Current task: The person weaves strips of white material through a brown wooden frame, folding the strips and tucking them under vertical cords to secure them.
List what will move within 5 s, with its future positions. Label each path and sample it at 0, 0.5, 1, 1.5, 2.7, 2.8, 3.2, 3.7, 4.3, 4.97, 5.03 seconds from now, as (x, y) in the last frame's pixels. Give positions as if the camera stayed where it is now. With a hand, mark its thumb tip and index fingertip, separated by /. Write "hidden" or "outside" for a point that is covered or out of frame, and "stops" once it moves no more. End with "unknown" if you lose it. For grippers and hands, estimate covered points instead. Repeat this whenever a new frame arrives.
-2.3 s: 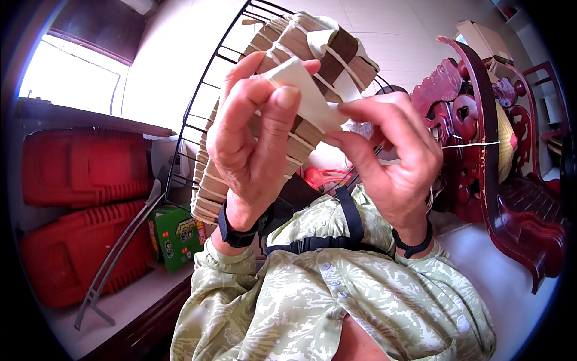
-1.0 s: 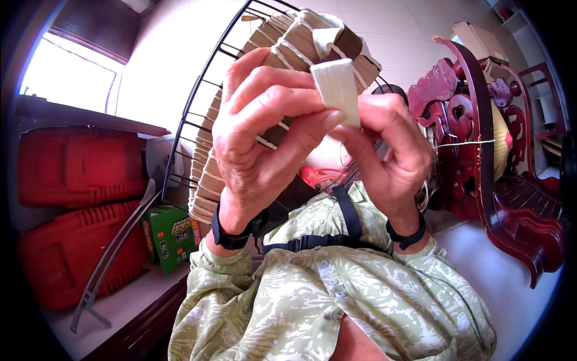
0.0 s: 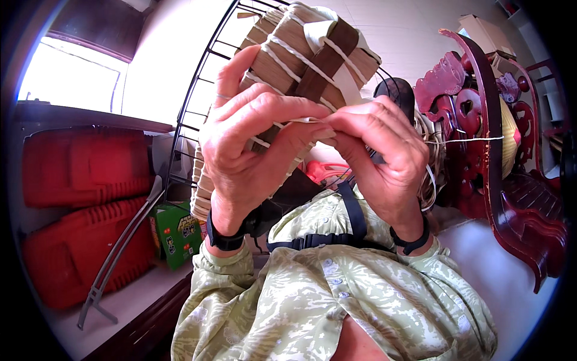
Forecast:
wire basket frame with brown weaving: (270, 116) (281, 111) (281, 112) (279, 111) (275, 109) (274, 112) (270, 112) (273, 112) (274, 116) (258, 123) (258, 123)
white weaving strip: (323, 120) (426, 94) (359, 104) (344, 95) (348, 85) (348, 84) (343, 79) (341, 98) (343, 102) (310, 101) (309, 102)
left hand: (312, 126)/(314, 113) (300, 79)/(295, 68) (305, 75)/(299, 73) (307, 78)/(300, 77) (275, 69)/(278, 65) (276, 70)/(279, 63) (294, 78)/(288, 71) (250, 58)/(251, 55) (266, 83)/(275, 70) (190, 69)/(179, 75) (192, 69)/(178, 72)
right hand: (327, 134)/(333, 121) (483, 104)/(472, 92) (368, 115)/(373, 101) (361, 113)/(368, 111) (351, 111)/(354, 106) (347, 107)/(351, 104) (338, 99)/(344, 95) (379, 79)/(385, 78) (345, 60)/(349, 40) (335, 54)/(331, 37) (337, 55)/(332, 37)

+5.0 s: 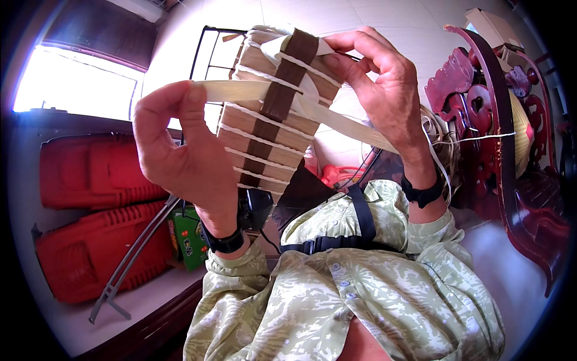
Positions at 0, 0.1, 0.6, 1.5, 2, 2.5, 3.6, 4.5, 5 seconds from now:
white weaving strip: (307, 106) (306, 108) (311, 106) (330, 119) (370, 102) (334, 108) (333, 114) (376, 134) (364, 86)
left hand: (197, 83)/(187, 89) (199, 83)/(187, 87) (238, 77)/(235, 78) (236, 80)/(227, 77) (279, 89)/(263, 86) (280, 99)/(270, 92) (296, 83)/(284, 82) (293, 80)/(284, 69) (309, 101)/(290, 80)
right hand: (331, 59)/(326, 43) (333, 61)/(327, 43) (341, 107)/(361, 98) (389, 171)/(409, 186) (459, 137)/(455, 131) (352, 121)/(355, 121) (344, 144)/(350, 143) (420, 193)/(421, 187) (375, 119)/(381, 99)

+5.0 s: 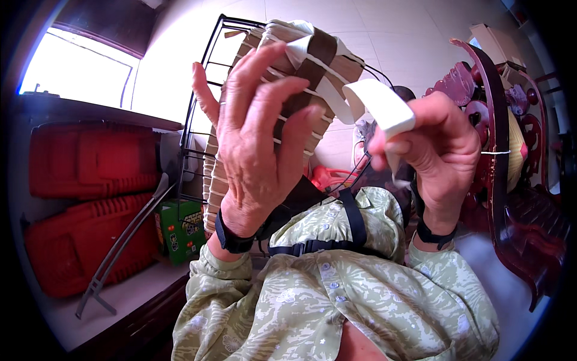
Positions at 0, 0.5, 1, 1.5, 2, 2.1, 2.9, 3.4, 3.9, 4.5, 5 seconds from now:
wire basket frame with brown weaving: (269, 125) (262, 125) (267, 129) (268, 124) (272, 130) (272, 129) (272, 135) (272, 141) (274, 139) stops
white weaving strip: (379, 101) (334, 103) (346, 107) (347, 133) (335, 119) (338, 124) (352, 140) (376, 128) (337, 142) (338, 149) (336, 156)
left hand: (316, 109)/(298, 84) (307, 108)/(300, 103) (324, 129)/(306, 112) (327, 106)/(314, 61) (339, 126)/(332, 90) (347, 148)/(330, 107) (334, 161)/(336, 140) (336, 169)/(319, 111) (312, 148)/(312, 138) (298, 165)/(313, 155) (312, 175)/(318, 165)
right hand: (387, 137)/(395, 117) (332, 150)/(340, 135) (372, 164)/(376, 157) (420, 140)/(408, 130) (366, 81)/(378, 71) (355, 83)/(365, 71) (334, 161)/(324, 132) (355, 153)/(362, 137) (351, 157)/(366, 127) (370, 145)/(373, 129) (338, 157)/(366, 142)

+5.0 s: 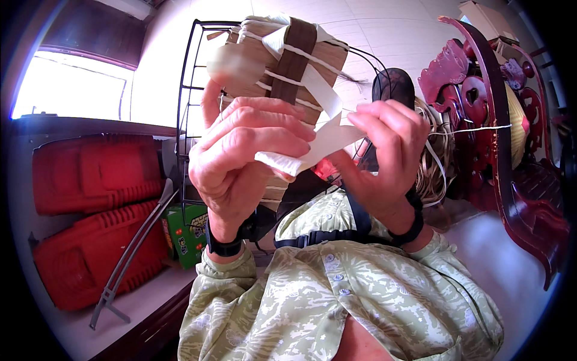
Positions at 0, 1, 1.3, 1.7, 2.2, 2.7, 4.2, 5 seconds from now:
wire basket frame with brown weaving: (260, 122) (263, 127) (264, 131) (261, 131) (254, 130) (255, 129) (255, 135) (257, 130)
white weaving strip: (325, 137) (403, 105) (407, 125) (393, 105) (329, 132) (294, 115) (311, 171) (331, 131)
left hand: (301, 158)/(305, 147) (321, 101)/(324, 94) (318, 88)/(310, 103) (307, 103)/(329, 68) (340, 166)/(313, 112) (330, 158)/(298, 112) (336, 150)/(330, 137) (306, 162)/(297, 153)
right hand: (330, 140)/(355, 121) (369, 117)/(379, 112) (360, 104)/(373, 86) (357, 110)/(360, 93) (333, 146)/(331, 134) (327, 132)/(327, 122) (316, 177)/(321, 143) (323, 175)/(330, 160)

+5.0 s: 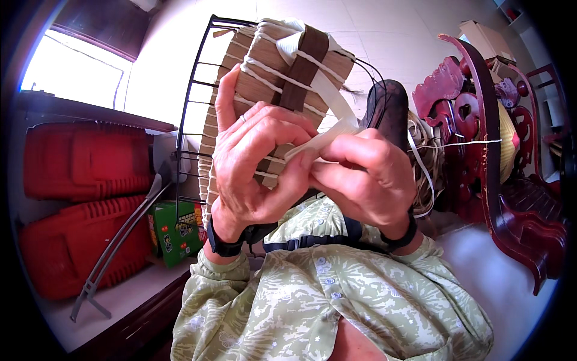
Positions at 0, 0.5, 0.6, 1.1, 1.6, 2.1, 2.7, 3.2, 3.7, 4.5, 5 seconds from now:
wire basket frame with brown weaving: (263, 122) (264, 120) (264, 119) (261, 120) (260, 125) (262, 120) (257, 121) (253, 124) (251, 122) (240, 128) (239, 126)
white weaving strip: (335, 128) (338, 150) (342, 144) (338, 141) (334, 136) (334, 129) (338, 107) (316, 123) (317, 110) (294, 105) (287, 76)
left hand: (308, 157)/(301, 147) (297, 170)/(297, 171) (293, 171)/(290, 173) (287, 184)/(281, 175) (289, 179)/(281, 179) (288, 182)/(285, 176) (292, 173)/(294, 166) (272, 105)/(259, 92) (254, 99)/(242, 91) (250, 103)/(240, 95) (249, 104)/(241, 101)
right hand: (324, 171)/(334, 155) (343, 129)/(327, 118) (351, 112)/(331, 104) (356, 157)/(360, 138) (345, 121)/(341, 97) (345, 113)/(344, 97) (311, 183)/(315, 146) (327, 127)/(334, 131) (332, 115)/(339, 119) (306, 110)/(319, 113) (279, 100)/(290, 98)

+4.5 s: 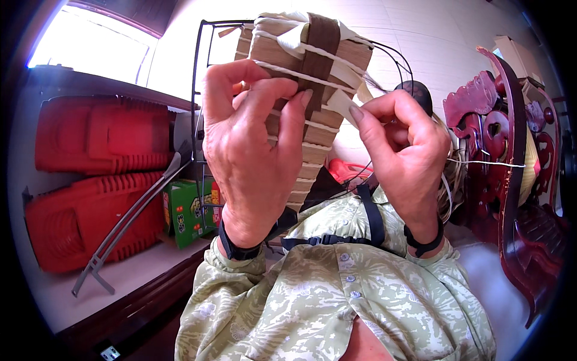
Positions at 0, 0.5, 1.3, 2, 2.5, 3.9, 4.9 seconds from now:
wire basket frame with brown weaving: (284, 122) (285, 121) (269, 116) (264, 124) (285, 130) (276, 126) (400, 110)
white weaving strip: (344, 105) (341, 72) (334, 76) (270, 81) (223, 92) (255, 74) (366, 153)
left hand: (298, 96)/(289, 86) (297, 98)/(290, 93) (261, 96)/(258, 81) (261, 81)/(260, 69) (273, 104)/(254, 79) (210, 87)/(204, 73) (296, 172)/(292, 147)
right hand: (357, 113)/(370, 118) (331, 98)/(342, 97) (341, 105)/(333, 92) (310, 80)/(299, 66) (257, 82)/(257, 76) (350, 45)/(356, 35) (349, 72)/(330, 71)

